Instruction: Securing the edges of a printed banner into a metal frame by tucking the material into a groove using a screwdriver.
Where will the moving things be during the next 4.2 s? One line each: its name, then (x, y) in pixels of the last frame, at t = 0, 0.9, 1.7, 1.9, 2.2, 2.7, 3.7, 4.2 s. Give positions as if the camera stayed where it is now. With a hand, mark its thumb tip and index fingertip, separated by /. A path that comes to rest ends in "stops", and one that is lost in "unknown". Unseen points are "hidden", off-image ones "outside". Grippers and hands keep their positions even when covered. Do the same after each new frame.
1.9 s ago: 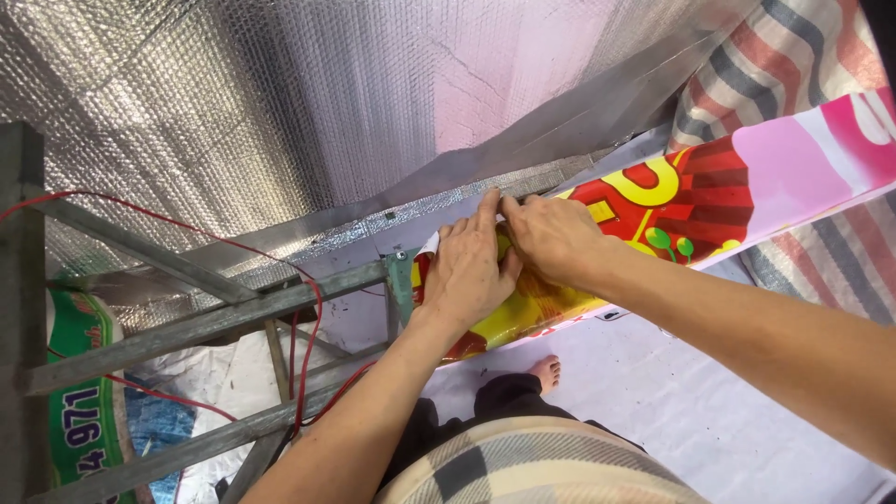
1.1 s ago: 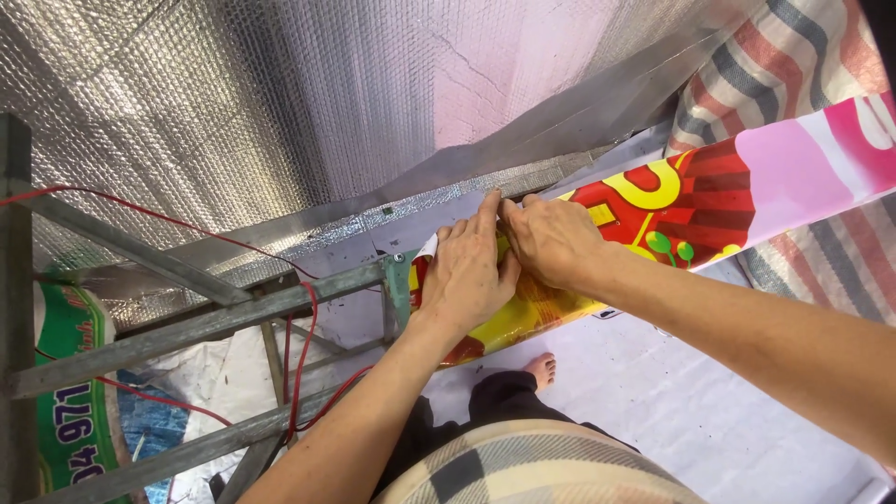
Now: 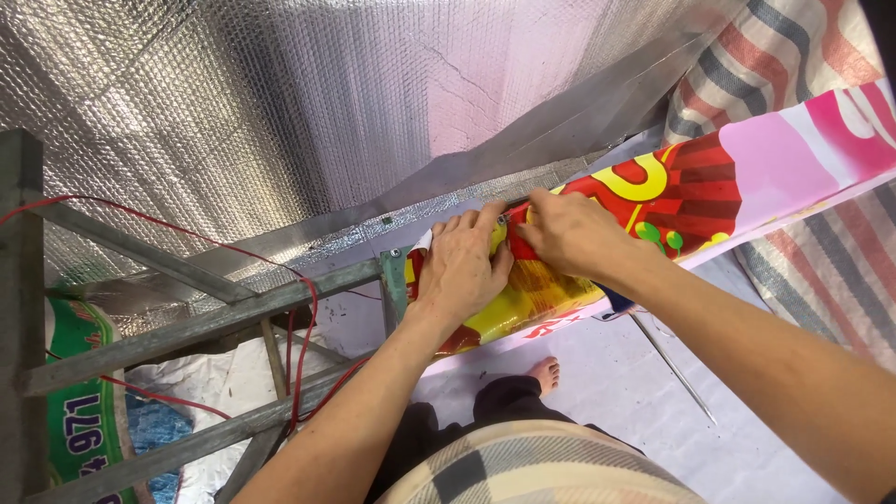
blue-handled screwdriver: (647, 333) (631, 365) (628, 362) (629, 363) (629, 362) (629, 365) (634, 363) (652, 378)
left hand: (502, 248)/(501, 201) (497, 215)/(480, 211) (497, 213)/(482, 207) (505, 207)/(478, 213) (495, 213)/(478, 215) (490, 217)/(485, 211) (503, 216)/(489, 208) (495, 221)/(484, 208)
right hand: (526, 226)/(541, 225) (531, 248)/(558, 256) (529, 249)/(554, 258) (532, 252)/(555, 259) (531, 251)/(557, 259) (533, 252)/(556, 259) (537, 248)/(561, 257) (549, 248)/(568, 263)

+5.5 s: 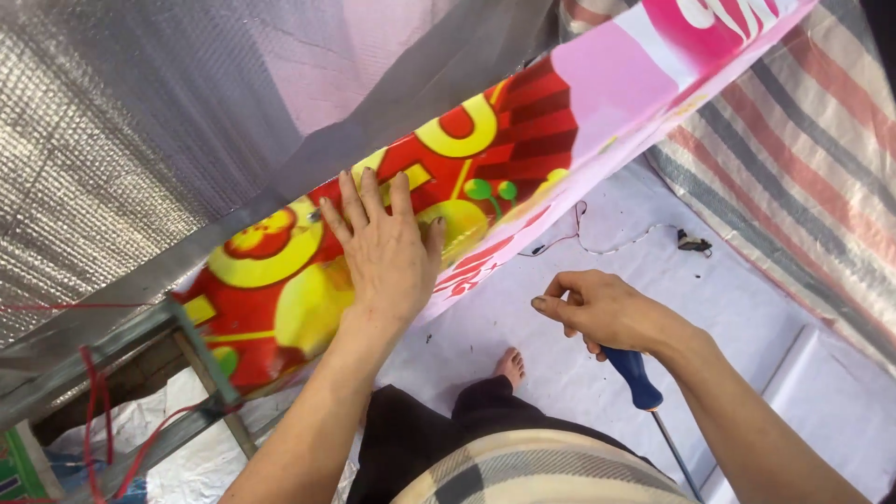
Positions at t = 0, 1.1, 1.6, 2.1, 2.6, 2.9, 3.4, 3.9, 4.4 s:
blue-handled screwdriver: (655, 414) (726, 356) (757, 282) (775, 212) (789, 169) (773, 175) (770, 200) (789, 245) (762, 267)
pink and red printed banner: (521, 165) (450, 179) (456, 182) (457, 201) (487, 184) (487, 185) (450, 202) (510, 159) (554, 142)
left hand: (437, 230)/(402, 181) (431, 182)/(389, 145) (437, 188)/(398, 146) (448, 135)/(421, 119) (585, 102)/(544, 87) (585, 106)/(547, 88) (530, 101)/(502, 100) (587, 74)/(568, 42) (557, 191)/(558, 181)
right hand: (547, 303)/(553, 313) (629, 273)/(626, 286) (667, 202)/(669, 164) (672, 145)/(679, 93) (708, 115)/(697, 62) (697, 131)/(684, 74) (710, 133)/(726, 71) (704, 184)/(690, 146) (663, 218)/(641, 209)

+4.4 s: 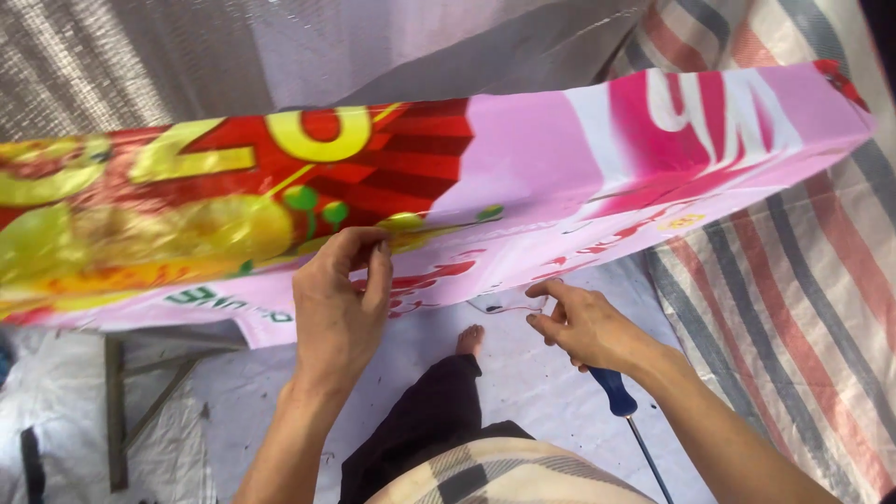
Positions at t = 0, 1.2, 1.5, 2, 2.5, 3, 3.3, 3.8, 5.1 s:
blue-handled screwdriver: (630, 421) (450, 363) (459, 359) (478, 356) (477, 332) (488, 331) (499, 333) (498, 341) (297, 268)
pink and red printed banner: (395, 189) (466, 183) (457, 182) (455, 191) (458, 191) (461, 177) (463, 168) (459, 170) (311, 216)
left hand: (379, 247)/(390, 235) (219, 326)/(199, 325) (218, 322)/(217, 317) (173, 326)/(204, 317) (188, 345)/(193, 347) (201, 368)/(193, 353) (202, 361)/(191, 339) (196, 368)/(184, 376) (60, 351)/(78, 349)
right hand: (543, 319)/(534, 299) (375, 272)/(370, 193) (376, 273)/(367, 189) (381, 272)/(363, 193) (390, 264)/(367, 187) (398, 258)/(378, 178) (408, 253)/(391, 171) (407, 256)/(395, 173) (172, 191)/(152, 154)

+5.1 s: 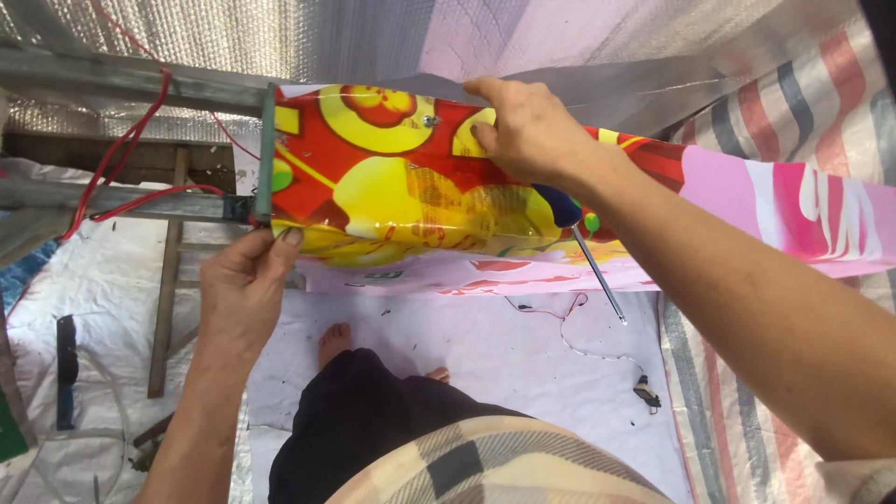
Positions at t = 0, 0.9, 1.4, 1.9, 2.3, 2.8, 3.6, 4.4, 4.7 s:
blue-handled screwdriver: (578, 237) (537, 219) (532, 235) (534, 242) (531, 245) (538, 254) (571, 299) (544, 264) (542, 263)
pink and red printed banner: (637, 196) (606, 223) (615, 180) (629, 185) (645, 181) (661, 190) (660, 201) (667, 204) (671, 207)
left hand: (293, 243)/(296, 246) (287, 250)/(287, 250) (269, 257)/(263, 263) (385, 129)/(386, 112) (417, 116)/(400, 111) (420, 107)/(405, 108) stops
right hand: (487, 127)/(474, 86) (462, 116)/(464, 114) (413, 129)/(442, 135) (428, 131)/(449, 123) (439, 128)/(457, 130) (442, 113)/(461, 139) (450, 111)/(465, 118) (446, 119)/(468, 118) (454, 127)/(468, 113)

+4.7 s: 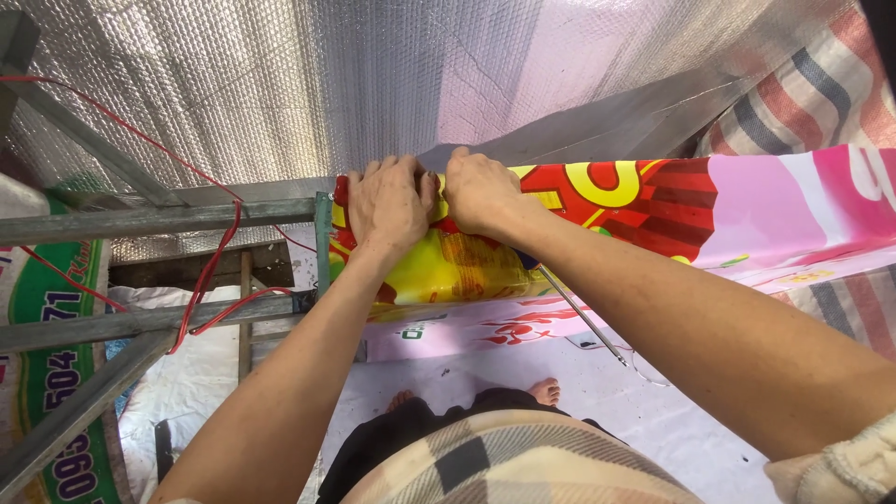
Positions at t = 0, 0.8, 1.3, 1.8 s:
right hand: (457, 187)/(467, 172) (460, 188)/(472, 191) (462, 187)/(466, 172) (462, 191)/(466, 177)

